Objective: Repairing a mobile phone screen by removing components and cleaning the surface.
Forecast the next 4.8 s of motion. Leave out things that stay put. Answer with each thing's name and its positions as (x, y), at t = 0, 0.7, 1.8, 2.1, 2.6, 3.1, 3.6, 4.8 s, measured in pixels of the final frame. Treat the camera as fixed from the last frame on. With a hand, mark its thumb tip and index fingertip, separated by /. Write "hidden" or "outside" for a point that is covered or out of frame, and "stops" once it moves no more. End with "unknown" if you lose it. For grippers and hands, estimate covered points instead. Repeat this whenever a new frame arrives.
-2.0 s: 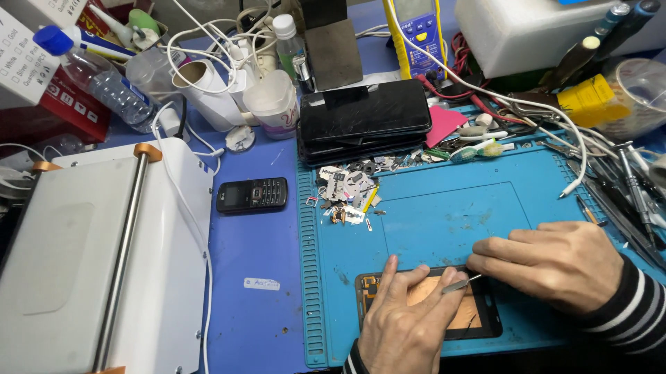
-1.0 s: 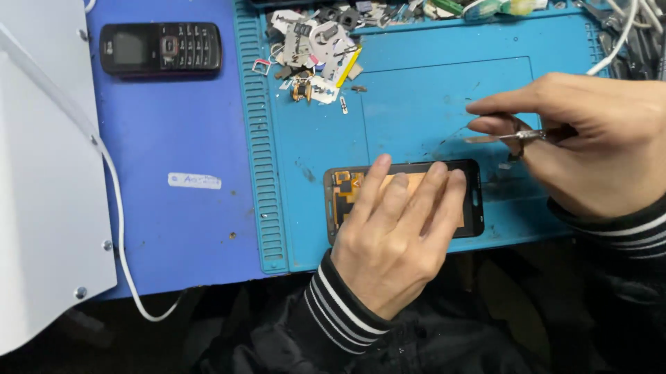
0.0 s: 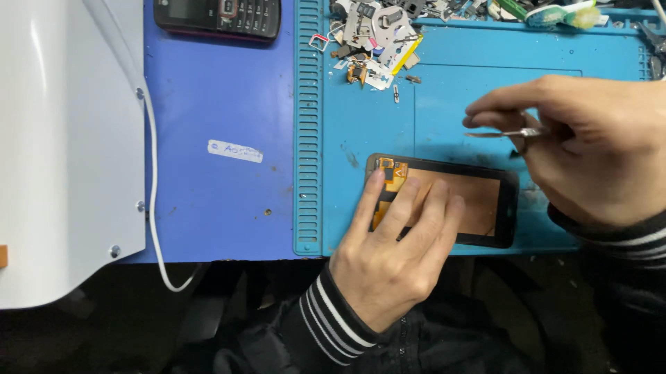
phone screen panel with copper backing: (441, 202) (441, 202) (418, 205) (417, 198) (417, 200) (423, 206) (417, 194) (435, 174)
metal spatula pry tool: (534, 132) (625, 142) (621, 310) (614, 302) (605, 283) (572, 279) (564, 260) (653, 307)
thin black adhesive strip: (520, 148) (598, 155) hidden hidden (515, 248) (518, 260) (515, 248) (553, 278)
left hand: (440, 227)/(455, 195) (452, 247)/(436, 221) (464, 156)/(459, 155) (439, 139)/(434, 141) (310, 114)/(309, 120) (274, 114)/(268, 121) (259, 132)/(247, 79) (538, 284)/(571, 286)
right hand: (529, 122)/(494, 101) (541, 130)/(567, 113) (500, 246)/(500, 220) (501, 238)/(499, 212) (495, 235)/(496, 217) (494, 233)/(497, 217) (494, 239)/(495, 204) (503, 277)/(532, 259)

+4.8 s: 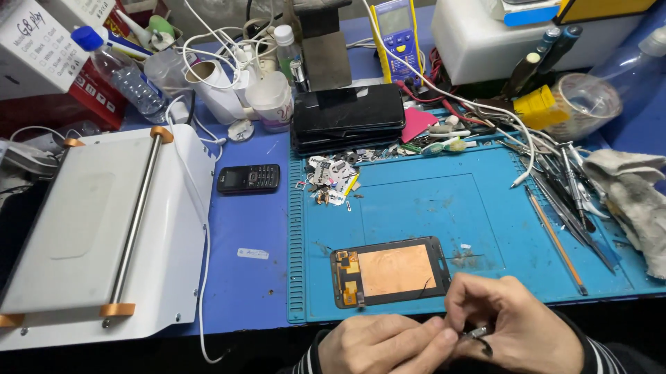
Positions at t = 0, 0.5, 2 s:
metal spatula pry tool: (479, 332) (490, 337) (521, 239)
left hand: (434, 336)/(446, 331) (407, 345)/(401, 347) (423, 340)/(423, 302)
right hand: (449, 350)/(462, 329) (477, 354)/(468, 335) (433, 341)/(426, 334)

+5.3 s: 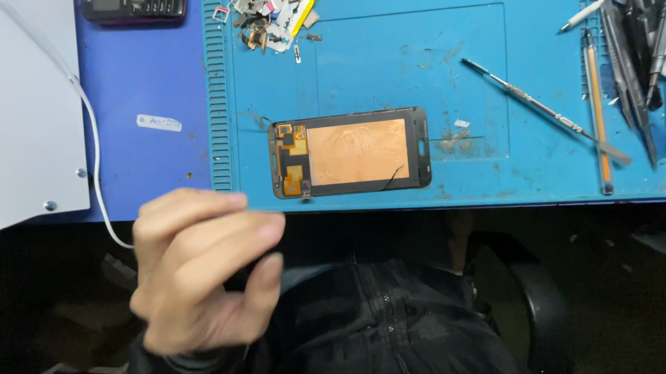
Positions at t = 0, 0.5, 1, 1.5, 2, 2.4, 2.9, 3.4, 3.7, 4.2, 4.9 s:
phone screen panel with copper backing: (350, 153) (350, 153) (340, 163) (342, 160) (344, 163) (337, 164) (343, 161) (343, 161) (343, 156) (350, 158) (337, 158)
thin black adhesive strip: (393, 178) (393, 178) (365, 199) (286, 230) (233, 268) (239, 265) (219, 275) (234, 231) (216, 232) (188, 235) (199, 258)
left hand: (282, 245)/(265, 233) (333, 252)/(322, 158) (305, 239)/(310, 162) (312, 247)/(308, 160) (313, 238)/(303, 167) (318, 232)/(295, 155) (285, 219)/(276, 222) (285, 203)/(270, 205) (274, 192)/(266, 197) (254, 191)/(248, 197) (270, 210)/(261, 206)

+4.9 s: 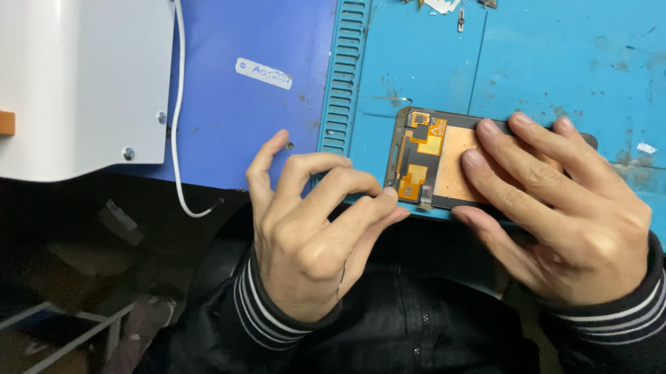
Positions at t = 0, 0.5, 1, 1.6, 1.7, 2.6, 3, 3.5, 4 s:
phone screen panel with copper backing: (489, 166) (489, 171) (488, 173) (490, 175) (488, 163) (515, 166) stops
thin black adhesive strip: (360, 269) (360, 287) (352, 280) hidden hidden hidden hidden hidden hidden
left hand: (398, 209)/(392, 203) (392, 183)/(387, 174) (380, 176)/(373, 176) (369, 162)/(365, 158) (372, 163)/(369, 159) (567, 284)/(595, 302) (567, 348)/(586, 330) (551, 298)/(539, 308) (556, 288)/(540, 300)
right hand: (467, 209)/(472, 155) (463, 211)/(466, 161) (465, 211)/(465, 162) (468, 206)/(472, 155) (464, 206)/(473, 152) (528, 264)/(535, 251) (540, 296)/(538, 296) (548, 271)/(558, 275) (492, 263)/(522, 271)

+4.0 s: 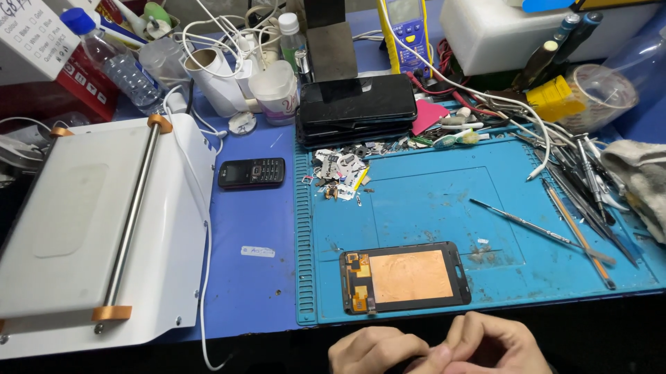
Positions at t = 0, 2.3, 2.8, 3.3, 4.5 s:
phone screen panel with copper backing: (404, 278) (404, 278) (399, 276) (420, 293) (419, 271)
left hand: (441, 343)/(428, 351) (395, 294)/(380, 245) (413, 310)/(389, 250) (421, 282)/(404, 276) (459, 306)/(438, 239)

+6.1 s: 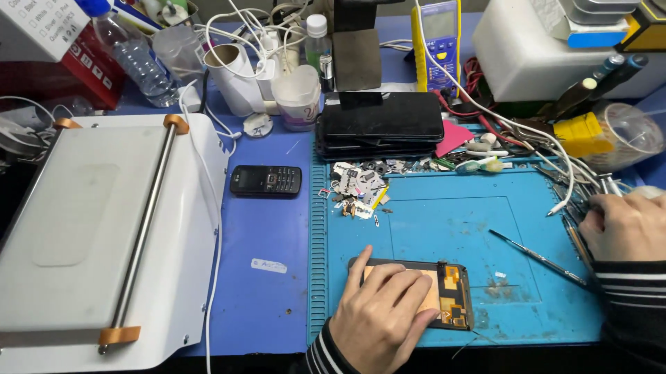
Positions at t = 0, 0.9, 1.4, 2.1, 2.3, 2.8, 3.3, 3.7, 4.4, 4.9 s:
black tweezers: hidden (574, 313) (491, 301) (520, 305) (491, 313) (504, 310) (575, 264) (575, 267) (547, 256) (548, 257)
left hand: (434, 312)/(430, 279) (429, 316)/(428, 271) (422, 314)/(427, 302) (433, 325)/(434, 297) (431, 330)/(438, 318) (433, 329)/(436, 327) (444, 323)/(424, 265) (447, 322)/(424, 266) (448, 348)/(466, 295) (448, 330)/(466, 299)
right hand: (597, 211)/(599, 203) (542, 308)/(536, 268) (478, 317)/(485, 287) (491, 322)/(491, 305) (466, 335)/(463, 318) (482, 328)/(474, 311) (539, 269)/(555, 255) (524, 276)/(555, 260) (504, 271)/(520, 257) (504, 275)/(521, 259)

